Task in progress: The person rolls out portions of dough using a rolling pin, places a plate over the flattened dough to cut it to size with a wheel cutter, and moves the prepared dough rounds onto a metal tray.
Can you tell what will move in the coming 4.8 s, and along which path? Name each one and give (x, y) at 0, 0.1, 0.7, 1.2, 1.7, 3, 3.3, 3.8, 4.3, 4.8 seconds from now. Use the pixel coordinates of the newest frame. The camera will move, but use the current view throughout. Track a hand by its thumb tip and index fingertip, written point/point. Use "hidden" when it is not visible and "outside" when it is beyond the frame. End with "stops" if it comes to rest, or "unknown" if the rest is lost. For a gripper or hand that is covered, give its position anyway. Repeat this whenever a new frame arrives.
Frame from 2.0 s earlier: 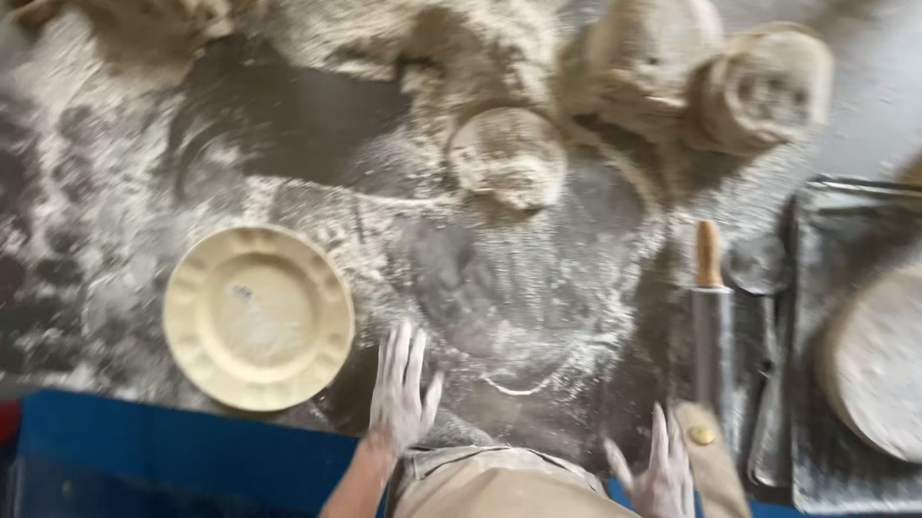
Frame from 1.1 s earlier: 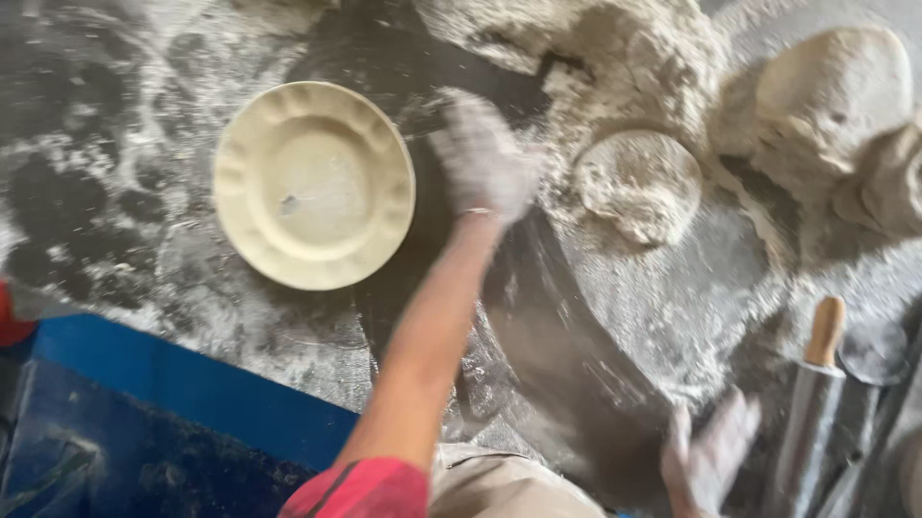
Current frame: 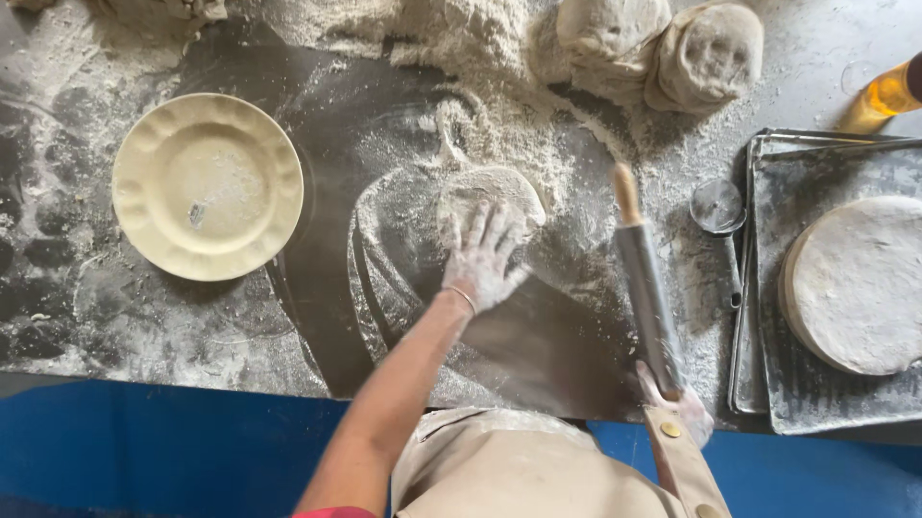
steel rolling pin with wooden handles: (648, 305) (615, 293) (505, 281) (514, 214) (522, 193) (526, 222) (533, 166) (484, 345) (660, 312) (685, 294)
flattened dough portion: (491, 206) (496, 226) (508, 235) (508, 235) (508, 235) (508, 235) (508, 235) (508, 235) (507, 245) (603, 46)
left hand: (531, 265)/(523, 215) (537, 299)/(519, 252) (404, 239)/(395, 261) (421, 179)/(414, 192) (425, 159)/(417, 167) (432, 160)/(428, 178) (438, 100)/(434, 113) (409, 251)/(400, 253) (553, 166)/(558, 165) (545, 1)/(548, 6)
right hand: (641, 361)/(670, 368) (620, 361)/(649, 365) (599, 294)/(601, 323) (610, 223)/(609, 247) (622, 205)/(622, 231) (636, 235)/(628, 261) (642, 172)/(638, 194) (569, 372)/(578, 392) (647, 381)/(653, 380) (601, 132)/(605, 124)

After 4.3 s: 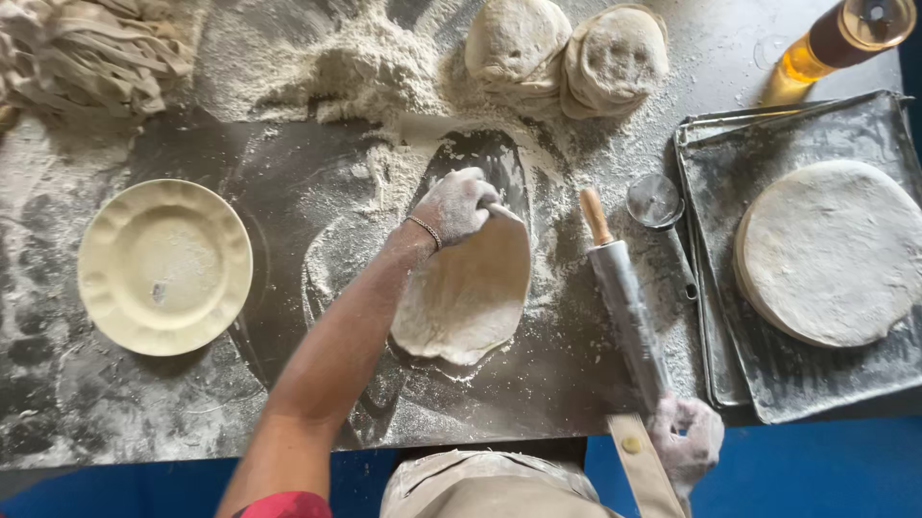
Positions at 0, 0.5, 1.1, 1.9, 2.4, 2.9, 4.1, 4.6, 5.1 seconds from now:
steel rolling pin with wooden handles: (631, 325) (645, 305) (645, 305) (616, 302) (492, 295) (461, 340) (471, 323) (442, 235) (502, 218)
flattened dough portion: (464, 285) (487, 97) (442, 256) (452, 299) (438, 237) stops
left hand: (485, 206)/(491, 203) (411, 77)/(414, 81) (438, 320)/(425, 279) (407, 273)/(370, 233) (417, 209)/(414, 213) (355, 320)/(355, 334) (373, 285)/(369, 296) (327, 231)/(329, 245) (400, 151)/(400, 167)
right hand: (627, 400)/(634, 397) (509, 172)/(511, 164) (459, 340)/(454, 333) (609, 371)/(625, 381) (563, 320)/(567, 332) (559, 291)/(567, 316) (571, 299)/(574, 319) (536, 186)/(542, 195) (611, 225)/(604, 247)

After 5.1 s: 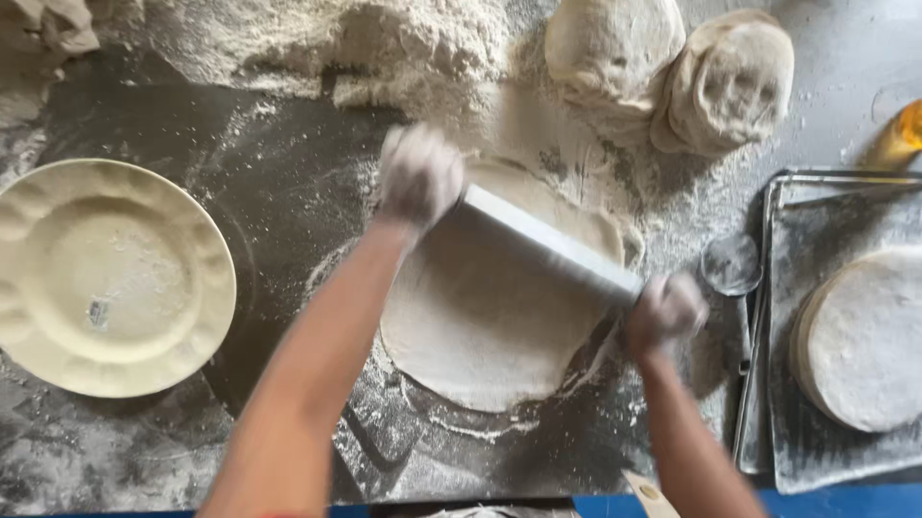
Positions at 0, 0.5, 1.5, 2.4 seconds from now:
steel rolling pin with wooden handles: (550, 245) (504, 320) (527, 307) (540, 431)
left hand: (451, 150)/(446, 169) (385, 301)/(382, 317) (424, 243)/(418, 252) (436, 408)/(429, 425)
right hand: (670, 276)/(657, 299) (618, 295)/(620, 317) (641, 321)/(647, 346) (650, 376)/(659, 398)

